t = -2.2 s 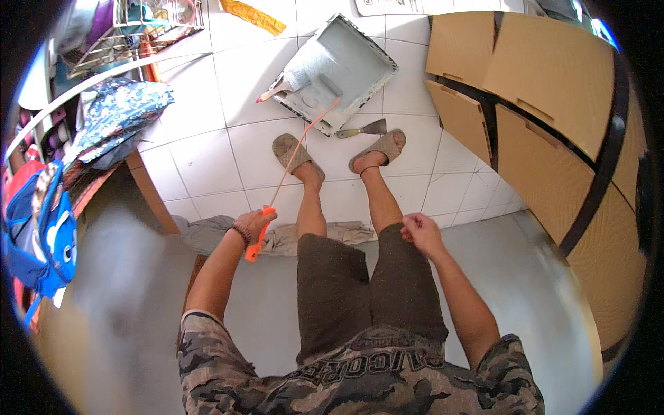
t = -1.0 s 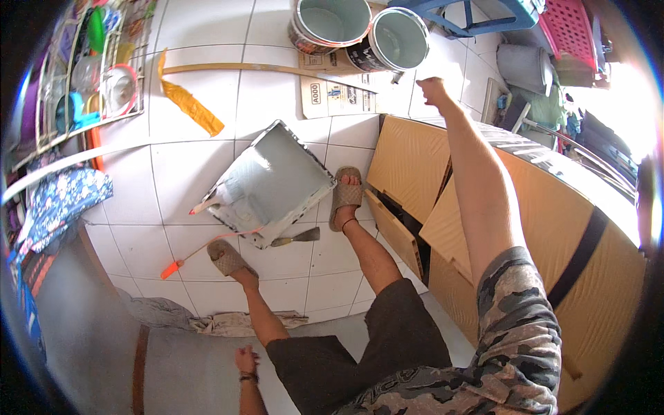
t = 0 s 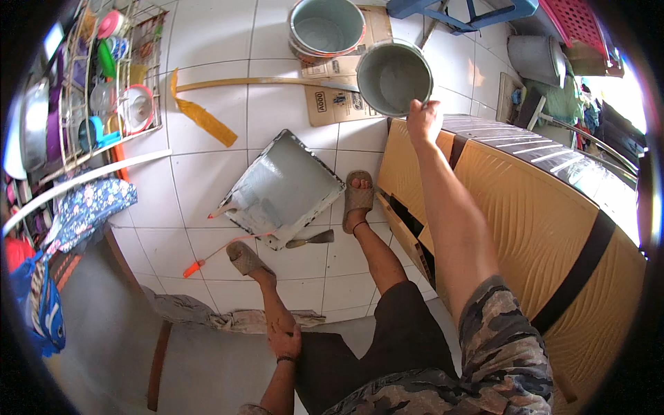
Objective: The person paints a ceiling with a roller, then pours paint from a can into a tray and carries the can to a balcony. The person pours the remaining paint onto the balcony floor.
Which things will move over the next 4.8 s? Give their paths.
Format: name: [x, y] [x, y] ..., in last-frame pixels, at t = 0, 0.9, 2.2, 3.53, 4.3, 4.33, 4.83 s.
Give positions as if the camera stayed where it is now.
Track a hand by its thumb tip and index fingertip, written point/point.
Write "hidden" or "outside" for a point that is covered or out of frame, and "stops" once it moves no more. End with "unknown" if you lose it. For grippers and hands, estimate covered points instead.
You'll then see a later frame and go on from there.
black Weldon paint can: [394, 79] [228, 273] [226, 275] [258, 229] [278, 180] [278, 177] [284, 174]
left hand: [298, 326]/[274, 320] [198, 271]/[195, 268] [211, 277]/[205, 271] [207, 234]/[194, 224] [246, 198]/[239, 198] [247, 198]/[240, 198] [253, 199]/[248, 199]
right hand: [417, 104]/[428, 107] [305, 254]/[309, 241] [327, 245]/[331, 223] [323, 199]/[328, 175] [322, 173]/[321, 163] [323, 172]/[322, 163] [330, 165]/[331, 158]

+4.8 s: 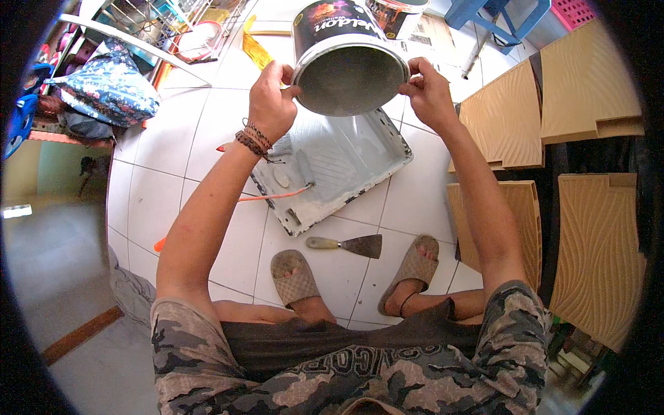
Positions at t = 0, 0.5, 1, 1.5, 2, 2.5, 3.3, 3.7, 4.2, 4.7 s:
black Weldon paint can: [348, 62] [353, 59] [355, 56] [354, 56] [356, 56] [351, 55] [351, 52] stops
left hand: [295, 87]/[290, 75] [295, 82]/[292, 70] [294, 78]/[291, 68] [292, 74]/[289, 65] [292, 71]/[289, 62] [287, 72]/[283, 62] [285, 68]/[282, 58] [284, 66]/[280, 56] stops
right hand: [403, 86]/[406, 70] [409, 83]/[411, 67] [409, 77]/[415, 62] [409, 77]/[412, 62] [414, 73]/[415, 59] [407, 69]/[411, 55] [407, 63]/[413, 50] [407, 61]/[414, 47] [406, 58]/[414, 43] [407, 53]/[416, 40]

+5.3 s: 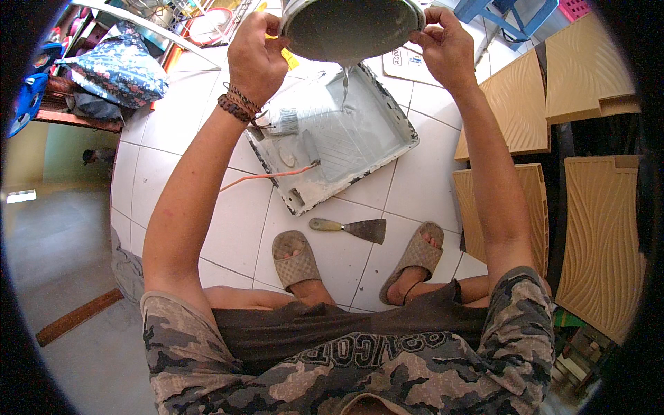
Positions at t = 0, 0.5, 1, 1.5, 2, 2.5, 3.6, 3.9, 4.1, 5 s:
black Weldon paint can: [352, 26] [351, 24] [349, 22] [351, 19] [356, 15] [363, 8] outside [364, 0] [361, 6] [356, 27]
left hand: [283, 36]/[278, 26] [279, 33]/[274, 22] [276, 30]/[271, 19] [276, 25]/[271, 14] [275, 19]/[269, 8] [275, 13]/outside outside [275, 1]/outside [277, 7]/outside [287, 24]/[281, 16]
right hand: [412, 32]/[418, 18] [416, 28]/[421, 17] [414, 24]/[420, 12] [416, 20]/[425, 8] [423, 17]/[434, 2] [429, 14]/[443, 1] [436, 7]/outside [434, 4]/outside [432, 8]/outside [422, 23]/[421, 8]

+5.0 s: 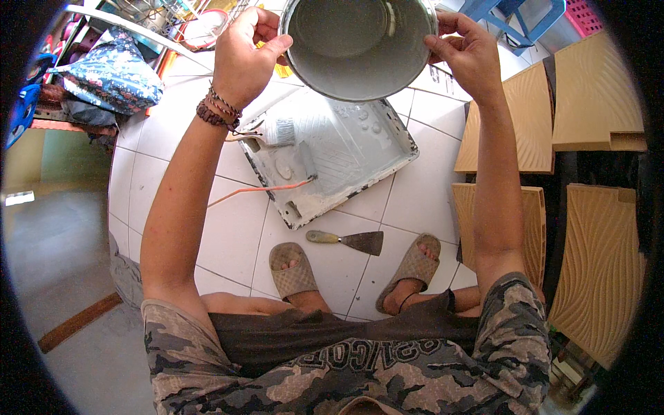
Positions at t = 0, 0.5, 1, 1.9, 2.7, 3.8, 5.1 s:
black Weldon paint can: [358, 41] [352, 46] [348, 55] [323, 35] [330, 6] [313, 29] [305, 27]
left hand: [284, 38]/[276, 29] [284, 43]/[280, 34] [280, 44]/[280, 41] [245, 43]/[240, 32] [231, 39]/[218, 24] [242, 90]/[236, 84] [233, 92]/[225, 87]
right hand: [428, 39]/[428, 21] [419, 41]/[419, 22] [415, 44]/[411, 34] [403, 30]/[402, 13] [431, 31]/[434, 1] [401, 74]/[407, 51] [400, 58]/[404, 40]

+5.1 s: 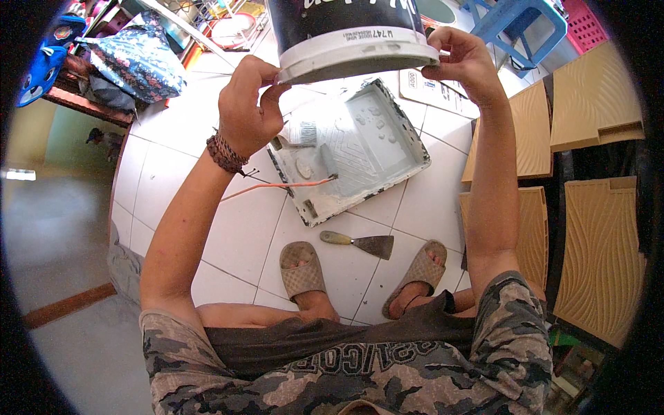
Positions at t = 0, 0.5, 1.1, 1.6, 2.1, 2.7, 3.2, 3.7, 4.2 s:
black Weldon paint can: [351, 34] [354, 85] [361, 86] [362, 77] [361, 78] [336, 77] [333, 71] [328, 67] [322, 40]
left hand: [279, 81]/[276, 73] [303, 87]/[297, 78] [313, 78]/[308, 75] [313, 73]/[308, 71] [311, 64]/[309, 68] [272, 50]/[283, 60] [271, 49]/[275, 54] [267, 49]/[275, 59] [269, 38]/[273, 50]
right hand: [424, 71]/[429, 56] [410, 87]/[407, 69] [413, 80]/[408, 66] [418, 70]/[409, 59] [423, 64]/[414, 56] [443, 65]/[437, 63] [426, 70]/[411, 66] [417, 43]/[387, 56] [415, 50]/[381, 53]

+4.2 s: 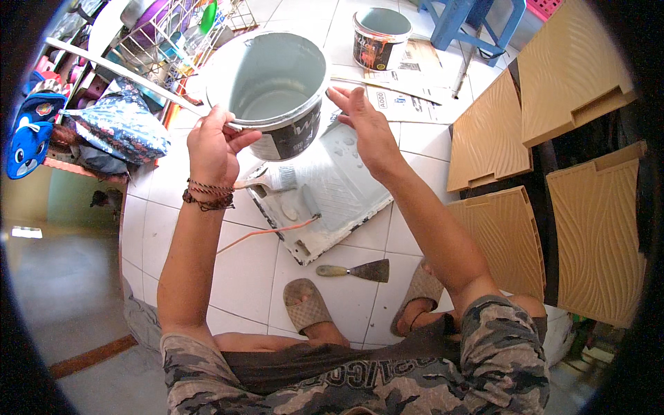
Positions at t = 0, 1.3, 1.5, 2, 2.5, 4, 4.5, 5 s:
black Weldon paint can: [272, 95] [266, 89] [279, 97] [258, 89] [228, 128] [278, 151] [75, 158] hidden
left hand: [223, 106]/[230, 115] [244, 103]/[238, 113] [248, 105]/[241, 114] [234, 102]/[228, 113] [195, 163]/[183, 166] [264, 213]/[254, 192] [47, 320]/[45, 296] unknown
right hand: [358, 86]/[334, 91] [376, 87]/[336, 101] [343, 100]/[334, 88] [346, 122]/[348, 104] [343, 36]/[340, 33] [413, 219]/[413, 204] [463, 355]/[460, 340] unknown

